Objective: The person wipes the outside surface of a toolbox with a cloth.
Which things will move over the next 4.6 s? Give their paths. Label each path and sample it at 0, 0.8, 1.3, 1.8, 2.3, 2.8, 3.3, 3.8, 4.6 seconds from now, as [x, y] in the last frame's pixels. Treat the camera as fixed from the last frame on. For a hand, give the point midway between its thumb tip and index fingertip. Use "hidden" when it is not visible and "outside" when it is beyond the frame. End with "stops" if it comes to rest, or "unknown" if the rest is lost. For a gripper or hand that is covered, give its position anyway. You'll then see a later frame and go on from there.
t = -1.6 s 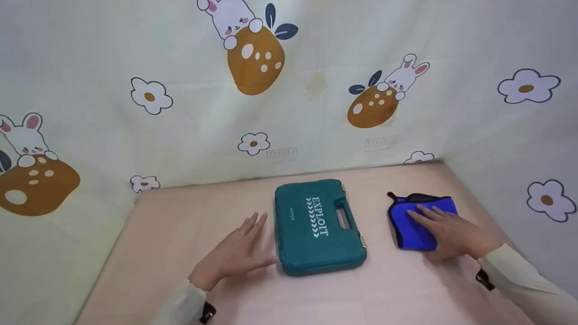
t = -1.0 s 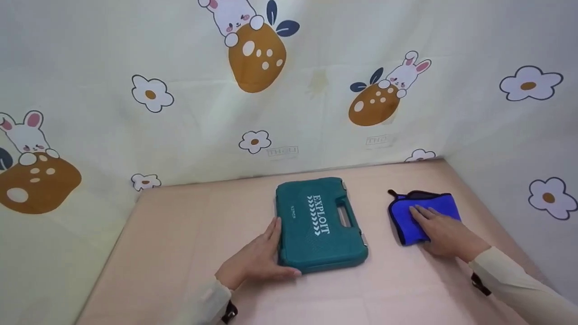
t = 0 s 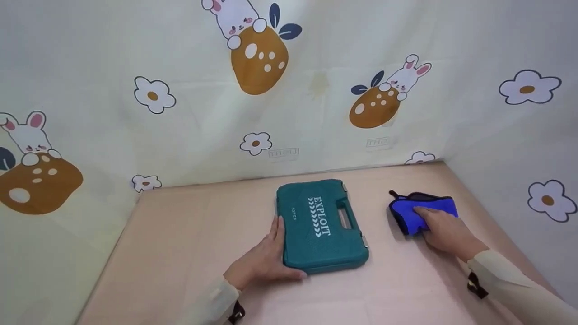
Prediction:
blue cloth with black trim: [423, 213] [396, 186] [377, 173] [344, 170] [327, 168] [314, 176] [309, 182] [309, 182] [301, 183]
right hand: [415, 220] [400, 187] [379, 173] [347, 169] [326, 169] [304, 174] [298, 183] [297, 185] [289, 187]

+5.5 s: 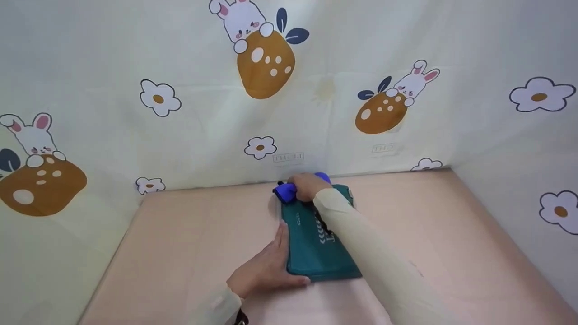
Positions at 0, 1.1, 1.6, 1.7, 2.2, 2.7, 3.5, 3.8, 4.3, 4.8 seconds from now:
blue cloth with black trim: [302, 188] [316, 184] [331, 183] [334, 182] [345, 185] [356, 192] [361, 199] [363, 206] [364, 210] [364, 216]
right hand: [289, 193] [306, 192] [325, 189] [328, 189] [339, 189] [345, 191] [350, 201] [353, 210] [355, 219] [359, 228]

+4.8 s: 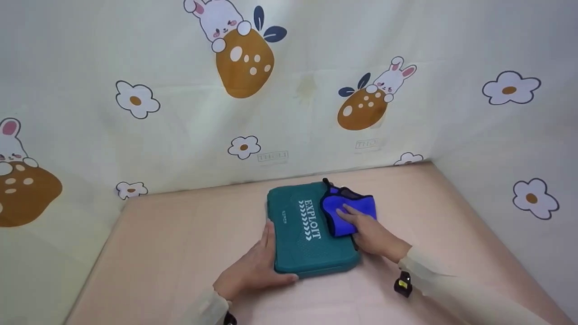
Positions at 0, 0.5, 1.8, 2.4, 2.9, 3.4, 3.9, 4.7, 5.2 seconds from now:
blue cloth with black trim: [349, 211] [352, 217] [361, 237] [370, 250] [373, 234] [351, 196] [321, 178] [296, 195] [298, 195]
right hand: [344, 223] [345, 229] [355, 246] [364, 256] [372, 235] [353, 196] [315, 173] [280, 206] [285, 208]

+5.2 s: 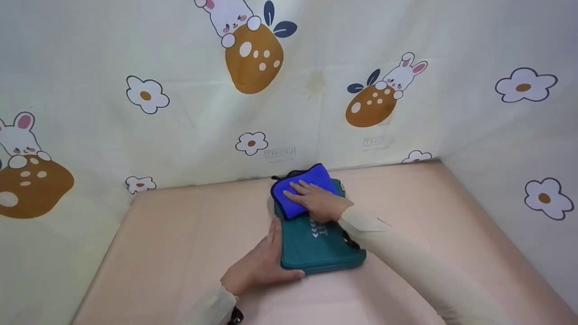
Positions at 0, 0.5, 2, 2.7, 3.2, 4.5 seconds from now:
blue cloth with black trim: [305, 191] [310, 192] [330, 195] [320, 202] [311, 208] [321, 214]
right hand: [291, 204] [298, 206] [316, 206] [302, 214] [295, 223] [315, 230]

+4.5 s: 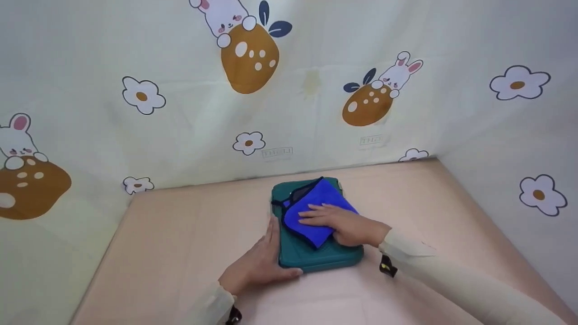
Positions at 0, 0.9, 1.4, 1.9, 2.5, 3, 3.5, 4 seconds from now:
blue cloth with black trim: [319, 213] [326, 215] [320, 224] [311, 239] [314, 243] [328, 242] [353, 237] [361, 233]
right hand: [313, 228] [313, 229] [305, 240] [297, 257] [309, 259] [326, 262] [352, 253] [361, 248]

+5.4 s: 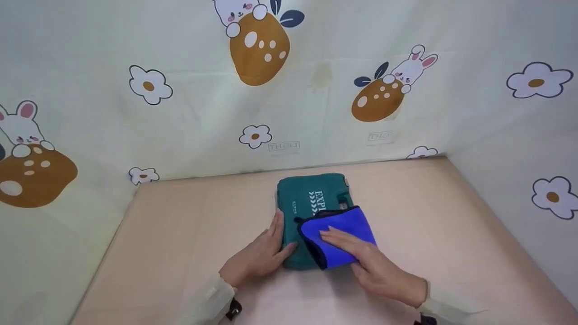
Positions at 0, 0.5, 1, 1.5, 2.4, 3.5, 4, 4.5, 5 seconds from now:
blue cloth with black trim: [338, 237] [314, 267] [320, 271] [344, 268] [381, 263] [384, 211] [327, 201] [307, 202] [284, 203]
left hand: [286, 229] [285, 231] [284, 229] [286, 229] [287, 228] [286, 226] [319, 188] [291, 187] [263, 187]
right hand: [334, 251] [302, 299] [309, 295] [335, 296] [374, 281] [395, 212] [333, 187] [296, 217] [313, 238]

